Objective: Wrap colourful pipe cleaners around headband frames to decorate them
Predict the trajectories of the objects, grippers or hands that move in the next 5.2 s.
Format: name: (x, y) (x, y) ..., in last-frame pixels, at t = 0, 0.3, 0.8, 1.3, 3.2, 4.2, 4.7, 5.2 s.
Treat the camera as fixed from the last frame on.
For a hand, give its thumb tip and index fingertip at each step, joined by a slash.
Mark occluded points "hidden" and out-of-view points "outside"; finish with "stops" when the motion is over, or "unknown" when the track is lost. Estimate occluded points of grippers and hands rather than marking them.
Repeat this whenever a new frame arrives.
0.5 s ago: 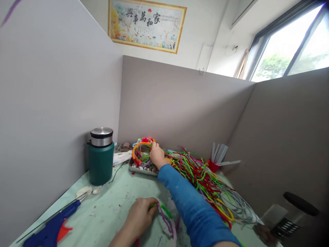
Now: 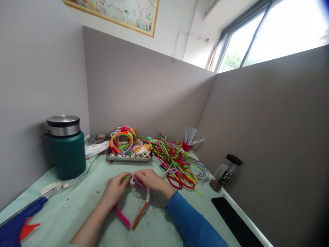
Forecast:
multicoloured pipe-cleaner headband: (132, 199) (131, 200) (134, 197) (129, 191) (134, 207) (134, 203) (133, 207) (132, 208)
left hand: (130, 176)/(133, 179) (129, 177)/(131, 174) (128, 176)/(131, 176) (126, 174)/(126, 175) (135, 178)/(135, 177) (135, 181)/(136, 176) (136, 182)/(137, 179) (136, 181)/(137, 179)
right hand: (136, 173)/(137, 184) (136, 175)/(135, 185) (141, 172)/(139, 181) (144, 173)/(149, 179) unknown

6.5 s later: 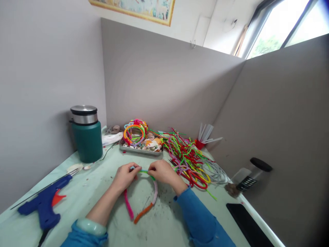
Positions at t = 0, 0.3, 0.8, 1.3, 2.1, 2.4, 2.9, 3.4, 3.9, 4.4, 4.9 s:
light blue pipe cleaner: (143, 170) (142, 163) (142, 159) (141, 163) (144, 162) (142, 161) (143, 163) (142, 163) (142, 166) stops
left hand: (141, 167)/(140, 170) (137, 163)/(137, 161) (133, 162)/(135, 162) (137, 164)/(138, 164) (142, 165)/(144, 169) (140, 163)/(141, 165) (143, 165)/(144, 170) (144, 164)/(142, 169) (146, 167)/(144, 173) (144, 168)/(143, 172) (141, 167)/(141, 170)
right hand: (150, 172)/(149, 172) (151, 164)/(150, 165) (154, 157)/(152, 156) (147, 164)/(146, 165) (148, 158)/(148, 160) (145, 159)/(145, 162) (144, 161)/(145, 163) (146, 158)/(145, 162) (143, 162)/(144, 166) (147, 163)/(145, 165) (146, 163)/(144, 163)

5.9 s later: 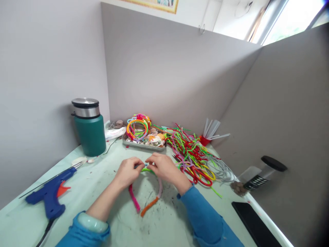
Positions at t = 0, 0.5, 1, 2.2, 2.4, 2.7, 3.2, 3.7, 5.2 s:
light blue pipe cleaner: (145, 164) (144, 166) (144, 162) (140, 166) (139, 169) (139, 164) (139, 168) (143, 162) (141, 152)
left hand: (143, 165)/(144, 168) (143, 167)/(144, 170) (142, 161)/(143, 163) (145, 157)/(144, 162) (146, 159)/(144, 164) (144, 158)/(144, 162) (147, 160)/(145, 167) (147, 161)/(144, 166) (145, 157)/(144, 159)
right hand: (149, 166)/(147, 164) (147, 168)/(148, 170) (151, 163)/(149, 165) (147, 157)/(147, 160) (147, 156)/(146, 158) (150, 152)/(146, 157) (146, 157)/(145, 159) (149, 159)/(149, 162) (145, 157)/(145, 161)

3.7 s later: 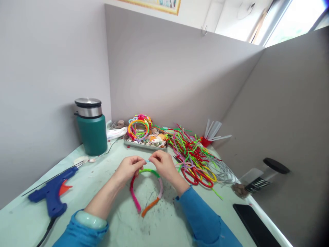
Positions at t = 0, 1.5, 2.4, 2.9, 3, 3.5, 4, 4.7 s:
light blue pipe cleaner: (144, 163) (143, 152) (143, 155) (141, 152) (142, 153) (142, 152) (142, 153) (143, 156)
left hand: (148, 162)/(145, 166) (146, 157)/(145, 159) (147, 158)/(145, 159) (145, 158)/(144, 158) (146, 158)/(144, 158) (146, 159)/(144, 157) (146, 161)/(143, 159) (143, 157)/(144, 151)

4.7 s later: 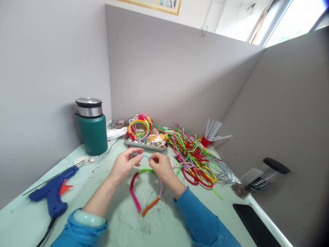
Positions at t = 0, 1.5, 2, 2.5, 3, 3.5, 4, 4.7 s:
light blue pipe cleaner: (143, 156) (143, 163) (142, 165) (142, 165) (142, 169) (145, 165) stops
left hand: (143, 157)/(144, 151) (147, 158)/(146, 160) (147, 159)/(146, 162) (147, 159)/(147, 163) stops

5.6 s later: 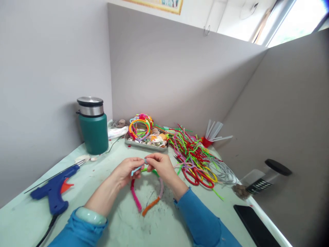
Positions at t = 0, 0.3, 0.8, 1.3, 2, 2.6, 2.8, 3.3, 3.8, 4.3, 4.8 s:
light blue pipe cleaner: (141, 167) (142, 162) (143, 164) (141, 167) (145, 159) (144, 159) (144, 158) (148, 155) (148, 154) (149, 156) (148, 159)
left hand: (147, 161)/(144, 164) (147, 159)/(144, 162) (147, 160)/(146, 163) (147, 160)/(144, 163) (148, 160)/(147, 157) (148, 160)/(147, 160) (148, 161)/(147, 160) (150, 162)/(145, 161) (147, 158)/(145, 156) (146, 158)/(146, 162) (148, 158)/(147, 162)
right hand: (147, 159)/(145, 159) (148, 157)/(149, 161) (147, 158)/(148, 161) (146, 159)/(146, 160) (150, 156)/(151, 158) (149, 156)/(150, 158) (149, 157)/(150, 160) (147, 162)/(150, 165) (148, 157)/(147, 158) stops

